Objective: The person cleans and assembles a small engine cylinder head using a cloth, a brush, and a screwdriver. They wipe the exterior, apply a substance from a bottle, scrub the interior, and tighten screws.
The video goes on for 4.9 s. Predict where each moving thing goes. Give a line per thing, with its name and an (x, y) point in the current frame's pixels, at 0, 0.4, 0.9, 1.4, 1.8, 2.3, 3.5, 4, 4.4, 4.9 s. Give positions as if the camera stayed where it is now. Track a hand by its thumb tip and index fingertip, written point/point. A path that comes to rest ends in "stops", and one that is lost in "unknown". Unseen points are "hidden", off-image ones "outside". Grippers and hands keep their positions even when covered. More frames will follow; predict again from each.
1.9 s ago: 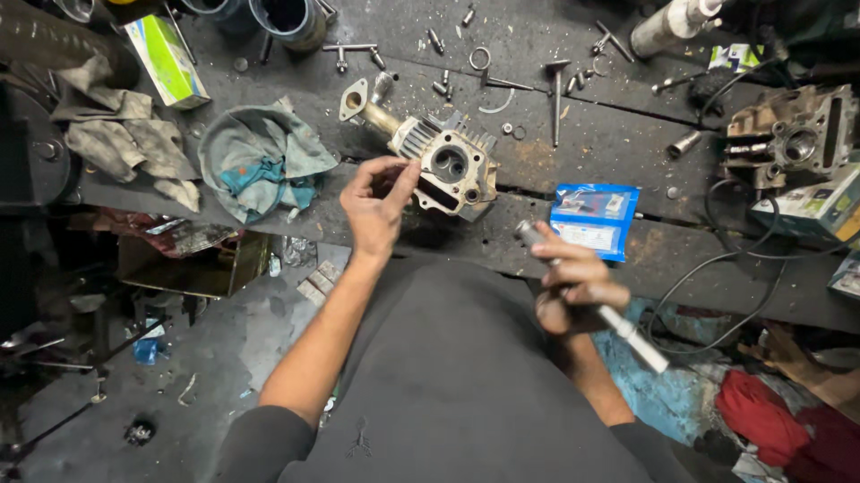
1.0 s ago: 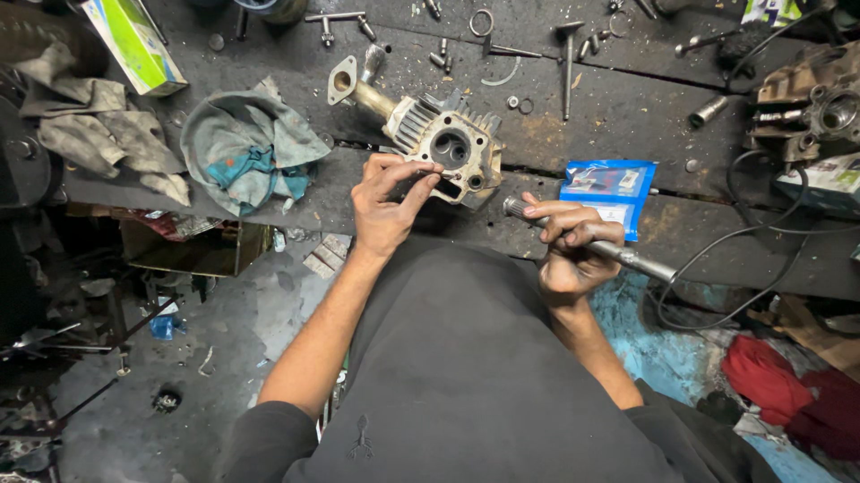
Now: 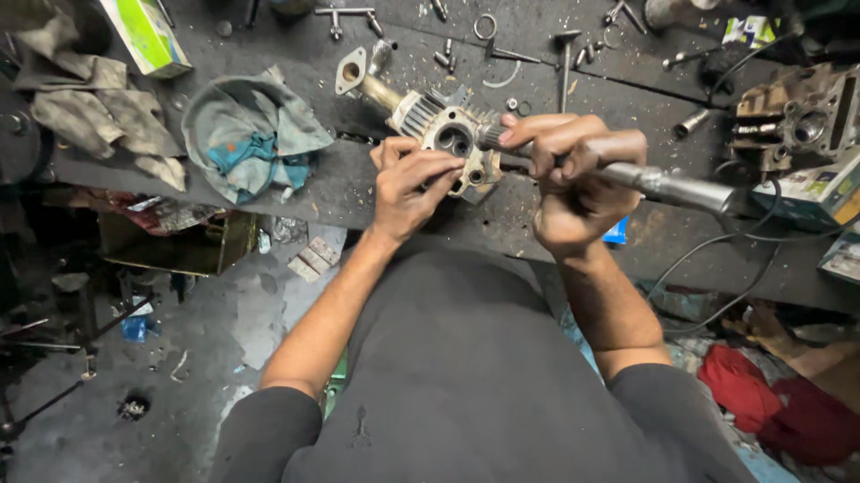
splined steel shaft: (611, 170) (600, 168) (605, 181) (597, 181) (597, 184) (581, 173) (575, 129) (573, 151) stops
left hand: (458, 180)/(457, 167) (450, 179)/(446, 165) (451, 178)/(446, 165) (458, 190)/(461, 177) (422, 164)/(420, 152) (457, 189)/(460, 172) (428, 156)/(424, 143) (442, 179)/(437, 164) (450, 182)/(449, 167) (440, 163)/(430, 156)
right hand: (541, 157)/(570, 168) (557, 163)/(586, 163) (575, 176)/(595, 177) (565, 179)/(586, 178) (567, 180)/(585, 180) (555, 169)/(572, 168) (572, 130)/(591, 115) (598, 150)/(593, 145) (596, 145)/(594, 140) (594, 144)/(594, 136)

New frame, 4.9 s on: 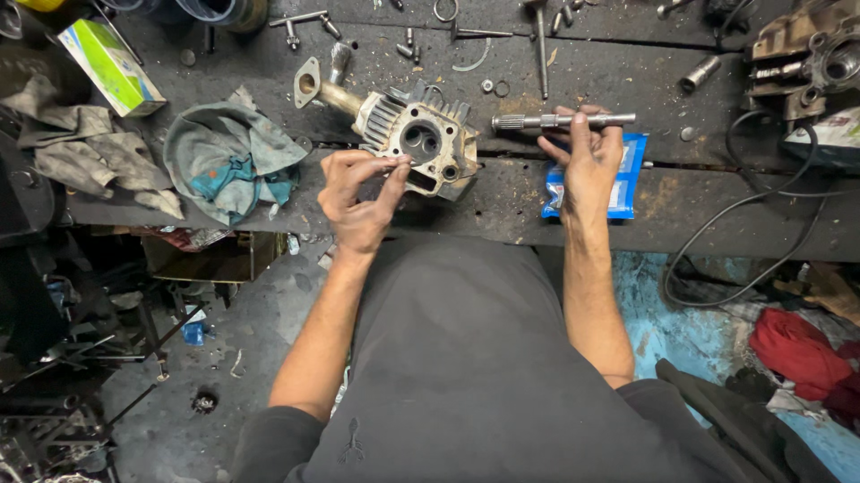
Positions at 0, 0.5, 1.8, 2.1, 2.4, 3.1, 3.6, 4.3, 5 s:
cylinder head with intake pipe: (419, 144) (419, 144) (419, 144) (419, 144) (419, 144) (454, 124) (425, 155) (399, 145) (420, 124)
splined steel shaft: (563, 121) (589, 119) (580, 91) stops
long thin metal rod: hidden hidden hidden hidden outside (663, 213) (540, 203) (445, 200) (713, 163)
left hand: (405, 166)/(390, 162) (355, 157)/(336, 154) (269, 191)/(259, 175) (277, 184)/(273, 170) (341, 185)/(329, 144) (428, 163)/(417, 110) (358, 163)/(445, 211) (329, 166)/(420, 190) (414, 184)/(357, 102)
right hand: (582, 117)/(582, 107) (623, 124)/(629, 121) outside outside outside (691, 220)/(705, 211) (568, 203)/(584, 206) (421, 192)/(418, 187) (788, 160)/(804, 160)

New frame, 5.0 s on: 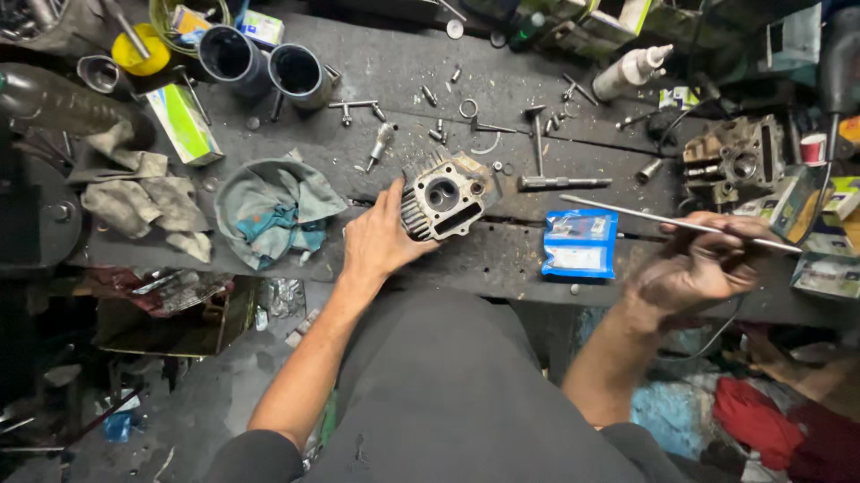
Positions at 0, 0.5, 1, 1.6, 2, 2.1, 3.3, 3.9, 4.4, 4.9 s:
long thin metal rod: (679, 223) (649, 167) outside hidden hidden hidden hidden hidden hidden hidden
grey and teal cloth: (275, 211) (275, 211) (275, 211) (275, 211) (283, 203) (272, 201) (320, 176) stops
blue plastic parts packet: (579, 243) (579, 243) (579, 243) (579, 243) (579, 243) (579, 243) (552, 268) (540, 276) (573, 284) (553, 263)
left hand: (435, 245)/(396, 176) (428, 251)/(397, 178) (428, 249)/(398, 178) (431, 236)/(394, 169) (316, 233)/(301, 188) (269, 222)/(266, 190) (537, 288)/(545, 244) (534, 262)/(522, 257) (549, 278)/(551, 267) (530, 257)/(544, 249)
right hand: (727, 219)/(736, 219) (643, 159)/(657, 158) outside (538, 156)/(533, 152) (571, 213)/(563, 207) (571, 207)/(564, 201) (578, 269)/(571, 248) (551, 258)/(556, 250) (582, 264)/(603, 263) (556, 270)/(581, 274)

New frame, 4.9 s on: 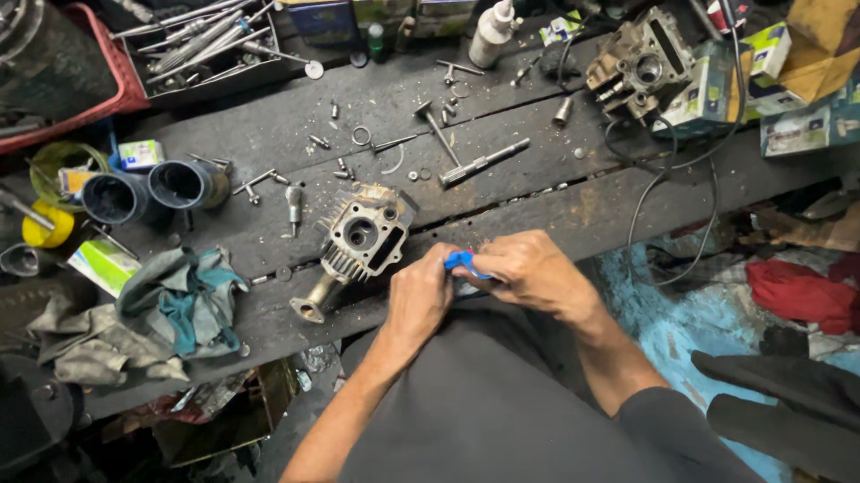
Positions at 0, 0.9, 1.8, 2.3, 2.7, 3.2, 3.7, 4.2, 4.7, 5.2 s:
blue plastic parts packet: (466, 267) (467, 268) (413, 274) (387, 274) (306, 301) (374, 256) (379, 285) (362, 303) (373, 320) (333, 319)
small engine valve: hidden hidden hidden (442, 220) (493, 122) (461, 138) stops
left hand: (448, 268)/(456, 256) (446, 281)/(448, 249) (358, 277)/(365, 256) (311, 276)/(322, 270) (235, 279)/(238, 275) (374, 270)/(347, 236) (392, 290)/(383, 263) (380, 296)/(360, 266) (382, 295)/(369, 267) (367, 297)/(354, 271)
right hand: (462, 279)/(489, 272) (472, 254)/(468, 239) (422, 261)/(426, 247) (481, 196)/(471, 191) (481, 116)/(494, 104) (408, 266)/(392, 254) (430, 272)/(413, 257) (399, 286)/(391, 272) (409, 312)/(396, 282) (433, 332)/(376, 299)

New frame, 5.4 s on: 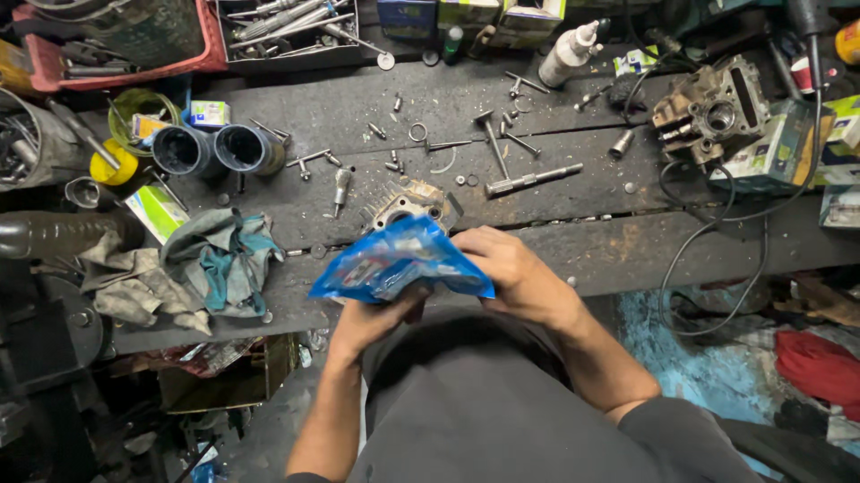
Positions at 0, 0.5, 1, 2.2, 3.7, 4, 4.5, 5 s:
cylinder head with intake pipe: (406, 211) (406, 211) (406, 211) (406, 211) (415, 246) (413, 242) stops
blue plastic parts packet: (402, 263) (429, 238) (247, 241) hidden hidden hidden hidden hidden
left hand: (426, 291)/(420, 278) (394, 270)/(403, 251) (240, 283)/(251, 277) (367, 292)/(368, 276) (380, 281)/(388, 256) (386, 278)/(394, 250) (396, 280)/(401, 249) (421, 291)/(369, 260)
right hand: (478, 291)/(441, 259) (475, 287)/(457, 260) (573, 135)/(571, 124) (506, 180)/(501, 177) (420, 249)/(427, 238) (413, 246)/(420, 240) (413, 246)/(419, 236) (562, 139)/(570, 134)

